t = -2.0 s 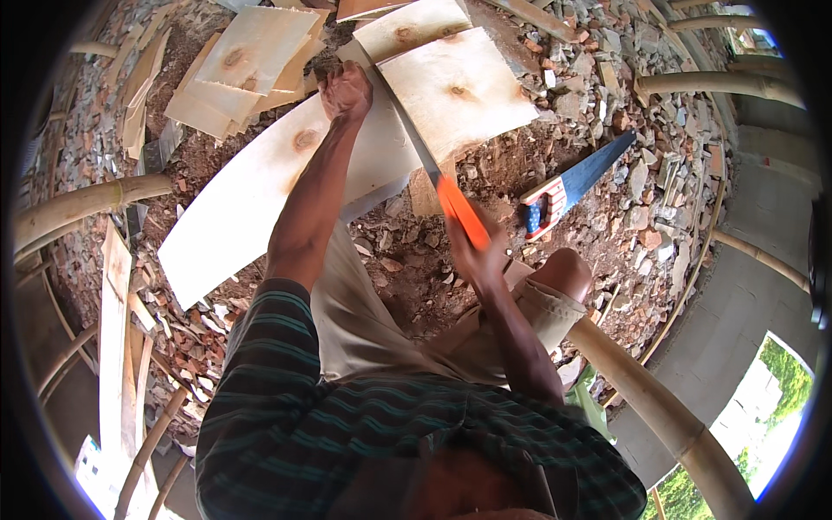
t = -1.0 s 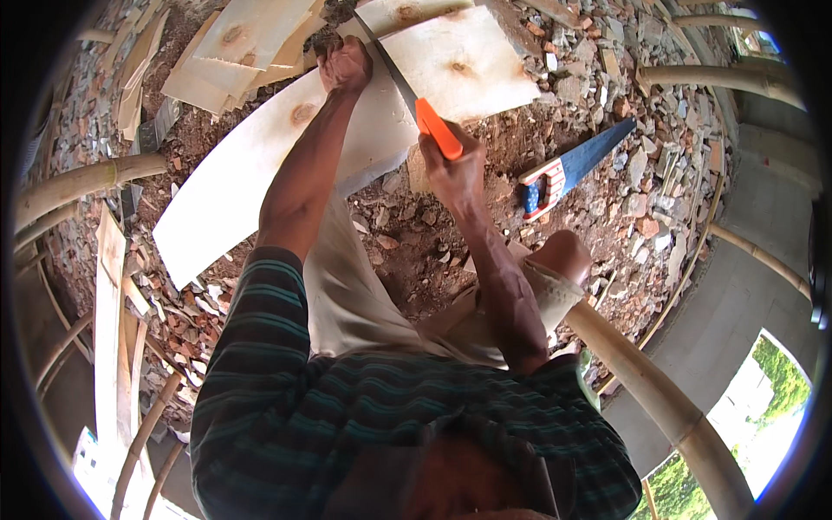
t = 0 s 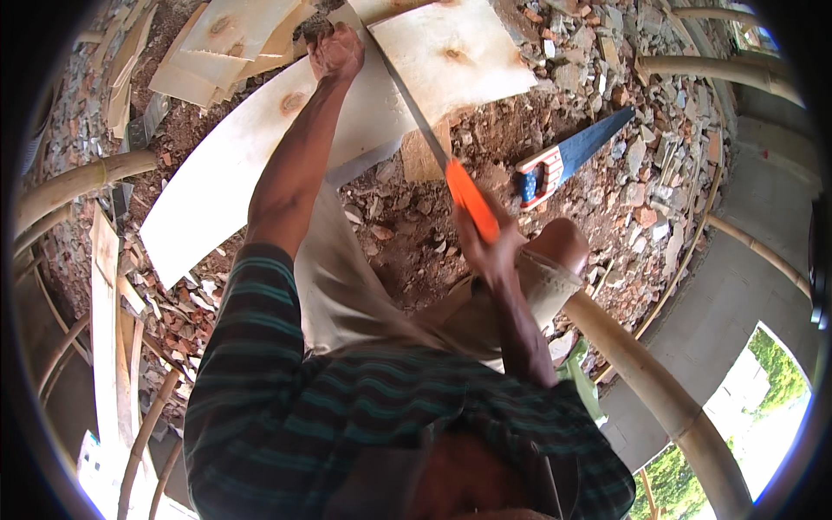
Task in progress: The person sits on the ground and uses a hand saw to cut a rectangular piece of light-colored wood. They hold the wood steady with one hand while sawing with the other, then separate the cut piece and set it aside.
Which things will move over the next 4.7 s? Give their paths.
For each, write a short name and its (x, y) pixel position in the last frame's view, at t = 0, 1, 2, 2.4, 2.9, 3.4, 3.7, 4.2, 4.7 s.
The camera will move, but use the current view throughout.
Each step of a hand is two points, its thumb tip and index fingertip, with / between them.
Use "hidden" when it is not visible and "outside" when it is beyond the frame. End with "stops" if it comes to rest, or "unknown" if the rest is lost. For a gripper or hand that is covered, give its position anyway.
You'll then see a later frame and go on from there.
hand saw with orange handle: (447, 164) (468, 226) (425, 122) (452, 199) (434, 142) (425, 132) (460, 205) (434, 143) (426, 126)
right hand: (461, 206)/(463, 185) (468, 237)/(477, 209) (446, 196)/(452, 172) (457, 228)/(464, 206) (453, 216)/(460, 193) (444, 201)/(449, 181) (466, 239)/(472, 217) (457, 218)/(461, 196) (438, 195)/(446, 174)

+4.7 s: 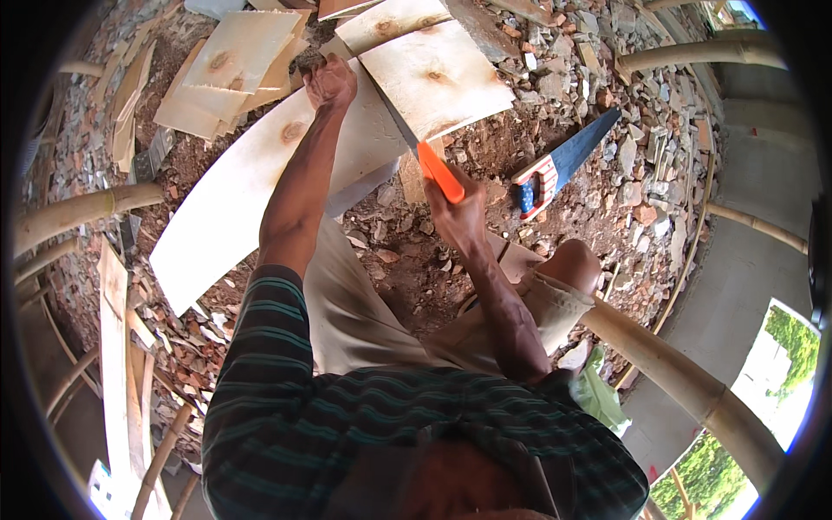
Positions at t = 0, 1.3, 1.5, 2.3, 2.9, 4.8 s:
hand saw with orange handle: (420, 146) (523, 148) stops
long plywood sheet: (254, 182) (266, 170) (266, 170) (258, 194) (265, 190) hidden
square plywood piece: (435, 77) (435, 77) (432, 71) (393, 120) (399, 115) (497, 67)
left hand: (341, 63)/(336, 65) (233, 185)/(232, 179) (242, 250)/(250, 246) (267, 218)/(279, 213) (290, 204)/(304, 201) unknown
right hand: (438, 210)/(443, 190) (467, 113)/(474, 112) (458, 95)/(461, 97) (438, 123)/(438, 123) (431, 129)/(432, 135) (489, 115)/(490, 101)

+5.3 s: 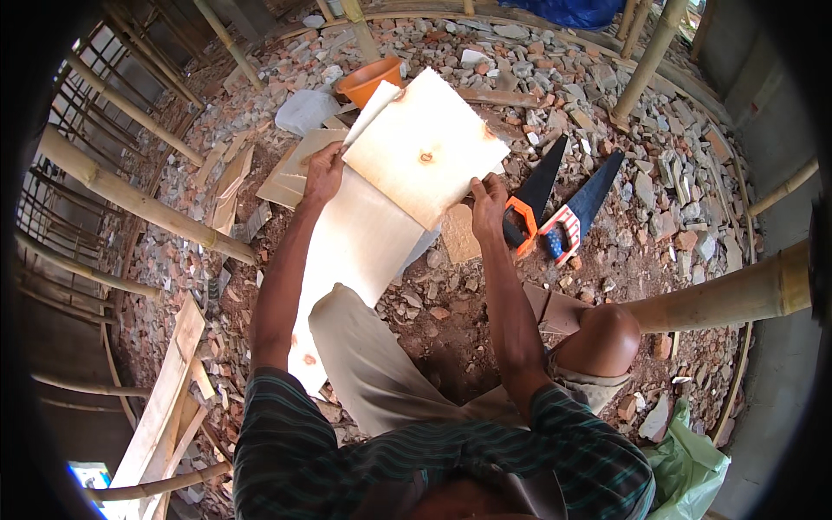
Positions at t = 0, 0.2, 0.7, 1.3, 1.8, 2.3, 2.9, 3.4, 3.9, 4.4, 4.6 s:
long plywood sheet: (358, 247) (350, 249) (341, 262) (351, 260) (338, 193) (456, 49) (514, 135) (451, 150) (462, 161) (479, 150) (479, 150)
square plywood piece: (425, 149) (414, 148) (391, 167) (391, 169) (396, 36) outside (368, 216) (376, 215) (388, 214) (396, 208) (395, 211)
left hand: (349, 152)/(352, 146) (333, 153)/(337, 155) (338, 163)/(329, 165) (336, 158)/(325, 167) (309, 33)/(299, 55) (194, 28)/(227, 31) (311, 221)/(328, 225) (331, 222)/(339, 227) (351, 214)/(348, 229) (364, 214)/(349, 196) (377, 210)/(366, 194)
right hand: (476, 175)/(474, 180) (465, 173)/(465, 178) (440, 181)/(442, 187) (441, 178)/(438, 178) (443, 84)/(437, 80) outside (357, 169)/(359, 164) (437, 183)/(452, 162) (441, 217)/(445, 207) stops

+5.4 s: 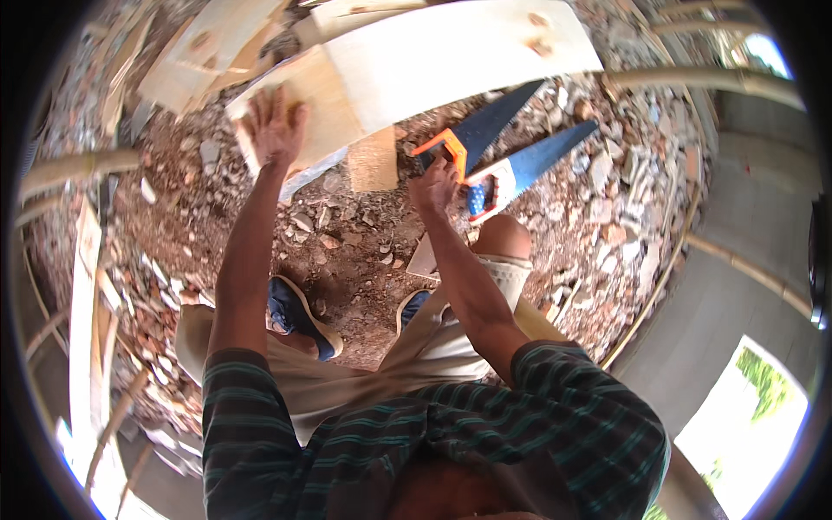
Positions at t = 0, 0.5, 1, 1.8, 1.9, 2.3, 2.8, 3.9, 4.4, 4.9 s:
hand saw with orange handle: (468, 135) (519, 183) (370, 112) (339, 77) (356, 105) (345, 81) (357, 96) (400, 172) (400, 145) (369, 127)
right hand: (424, 176)/(442, 155) (473, 226)/(482, 219) (381, 161)/(390, 168) (354, 122)/(363, 100) (375, 150)/(381, 125) (364, 134)/(370, 117) (377, 144)/(381, 131) (399, 174)/(401, 158) (410, 166)/(411, 171) (384, 153)/(387, 150)

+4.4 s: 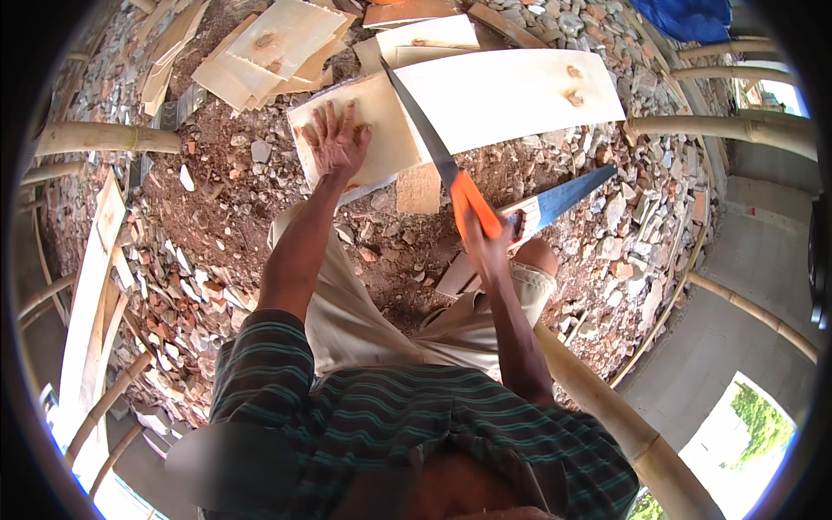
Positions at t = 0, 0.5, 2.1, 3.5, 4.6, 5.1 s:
hand saw with orange handle: (454, 177) (430, 158) (449, 200) (461, 238) (426, 133) (426, 141)
right hand: (461, 197)/(460, 201) (440, 183)/(441, 179) (454, 213)/(455, 202) (464, 242)/(462, 239) (438, 189)/(439, 198) (438, 190)/(440, 198)

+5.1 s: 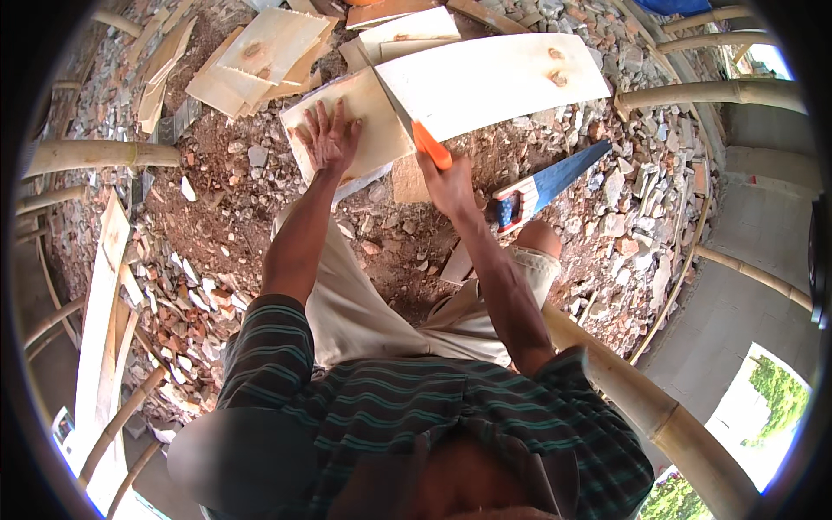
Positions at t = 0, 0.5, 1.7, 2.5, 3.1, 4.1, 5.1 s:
hand saw with orange handle: (415, 127) (426, 152) (406, 120) (414, 133) (459, 228) (444, 199) (416, 135)
right hand: (430, 174)/(434, 182) (436, 189)/(442, 192) (414, 151)/(413, 154) (429, 174)/(432, 173) (458, 228)/(459, 213) (448, 213)/(449, 204) (433, 185)/(432, 185)

